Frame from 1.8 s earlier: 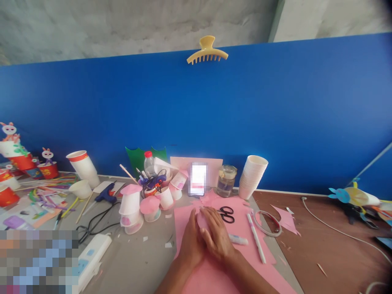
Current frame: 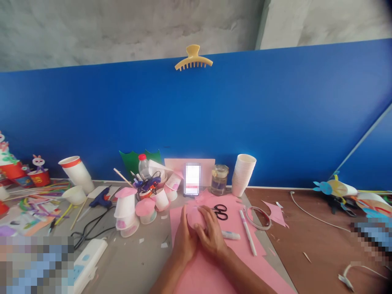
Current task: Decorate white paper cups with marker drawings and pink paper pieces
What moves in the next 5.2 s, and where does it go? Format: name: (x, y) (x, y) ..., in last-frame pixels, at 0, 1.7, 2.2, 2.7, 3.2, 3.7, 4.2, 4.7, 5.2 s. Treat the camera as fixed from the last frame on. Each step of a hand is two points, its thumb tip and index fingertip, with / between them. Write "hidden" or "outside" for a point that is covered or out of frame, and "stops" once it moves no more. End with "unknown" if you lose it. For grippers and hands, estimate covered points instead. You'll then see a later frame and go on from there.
white paper cup: (197, 226) (195, 217) (190, 224) (190, 224) (191, 221) (188, 228) (187, 229) (184, 225) (187, 225)
pink paper circle: (194, 216) (185, 208) (180, 210) (180, 210) (181, 210) (180, 216) (179, 214) (177, 214) (183, 214)
right hand: (198, 224)/(198, 208) (201, 210)/(191, 213) (195, 217)/(188, 220) (194, 218)/(185, 220) (197, 214)/(188, 218) (193, 219)/(185, 224) (194, 218)/(185, 228) (183, 244)/(186, 213) (187, 235)/(185, 217)

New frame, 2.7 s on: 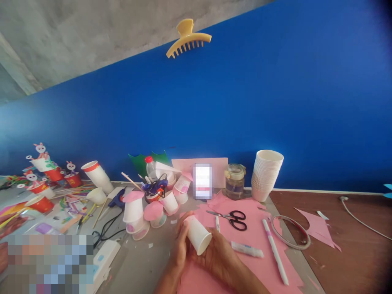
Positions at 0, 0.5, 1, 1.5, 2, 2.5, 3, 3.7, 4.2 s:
white paper cup: (198, 234) (200, 230) (196, 238) (195, 240) (191, 235) (194, 236) (195, 236) (203, 230) (205, 228)
pink paper circle: (188, 217) (188, 217) (187, 223) (186, 222) (184, 222) (191, 222) (191, 223) (195, 221) (198, 218)
left hand: (187, 221)/(189, 213) (170, 218)/(180, 204) (181, 218)/(190, 212) (181, 217)/(191, 215) (179, 214)/(190, 214) (184, 217)/(196, 217) (185, 217)/(196, 216) (190, 219)/(197, 216) (198, 226)/(196, 216)
right hand: (203, 228)/(193, 229) (207, 223)/(197, 226) (202, 228)/(194, 233) (203, 227)/(193, 238) (190, 258)/(193, 223) (195, 247)/(192, 227) (197, 243)/(198, 222) (204, 238)/(210, 217) (206, 235)/(211, 216)

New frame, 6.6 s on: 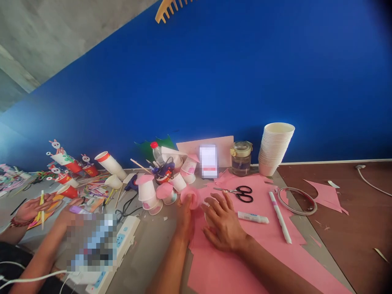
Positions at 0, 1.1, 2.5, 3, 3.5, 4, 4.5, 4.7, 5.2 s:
white paper cup: (207, 218) (216, 231) stops
pink paper circle: (190, 198) (204, 206) (210, 205) (210, 206) (212, 204) (214, 205) (213, 205) (215, 206) (215, 201)
left hand: (191, 194)/(190, 195) (206, 202)/(205, 205) (205, 201)/(206, 206) (207, 203)/(209, 205) (208, 203)/(207, 211) (209, 204)/(212, 208) (214, 208)/(212, 210) (213, 207)/(213, 209) (212, 210)/(213, 205)
right hand: (206, 226)/(200, 209) (213, 204)/(211, 209) (217, 202)/(215, 205) (218, 200)/(214, 202) (219, 199)/(217, 203) (222, 197)/(221, 204) (222, 198)/(220, 205) (221, 198)/(218, 204) (224, 197)/(224, 205)

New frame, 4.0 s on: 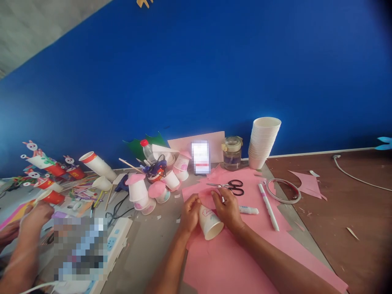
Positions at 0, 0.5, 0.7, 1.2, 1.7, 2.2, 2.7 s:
left hand: (202, 198)/(205, 202) (207, 202)/(205, 204) (206, 201)/(205, 203) (205, 205)/(206, 199) (205, 201)/(205, 204) (205, 201)/(207, 201) (196, 195)/(197, 197)

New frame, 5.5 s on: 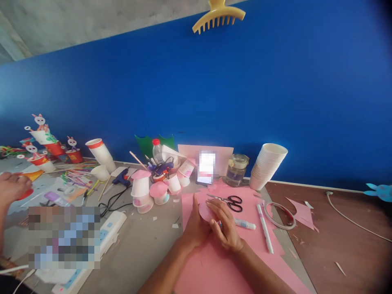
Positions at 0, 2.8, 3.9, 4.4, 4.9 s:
white paper cup: (207, 220) (210, 219) (219, 200) (212, 203) (169, 215)
pink paper circle: (207, 210) (206, 208) (223, 189) (213, 193) (164, 206)
left hand: (218, 222)/(200, 192) (213, 220)/(190, 193) (213, 223)/(212, 207) (216, 232)/(216, 210) unknown
right hand: (212, 219)/(206, 205) (211, 219)/(214, 195) (219, 204)/(223, 196) (212, 207)/(217, 200) (172, 220)/(173, 209)

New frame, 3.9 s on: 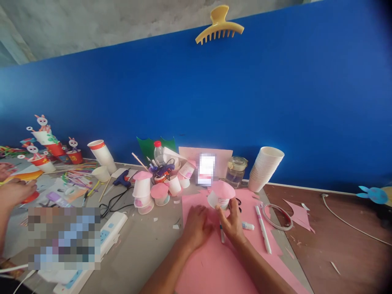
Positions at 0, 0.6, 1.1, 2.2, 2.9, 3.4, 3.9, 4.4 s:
white paper cup: (219, 201) (212, 204) (170, 216) (147, 228) stops
pink paper circle: (223, 190) (213, 194) (166, 206) (142, 220) stops
black-handled scissors: (237, 203) (237, 203) (237, 203) (237, 203) (237, 203) (237, 203) (237, 203) (226, 203)
left hand: (213, 224)/(212, 208) (216, 232)/(216, 211) unknown
right hand: (219, 205)/(222, 197) (212, 208)/(217, 201) (173, 221)/(175, 210) (171, 214)/(169, 218) unknown

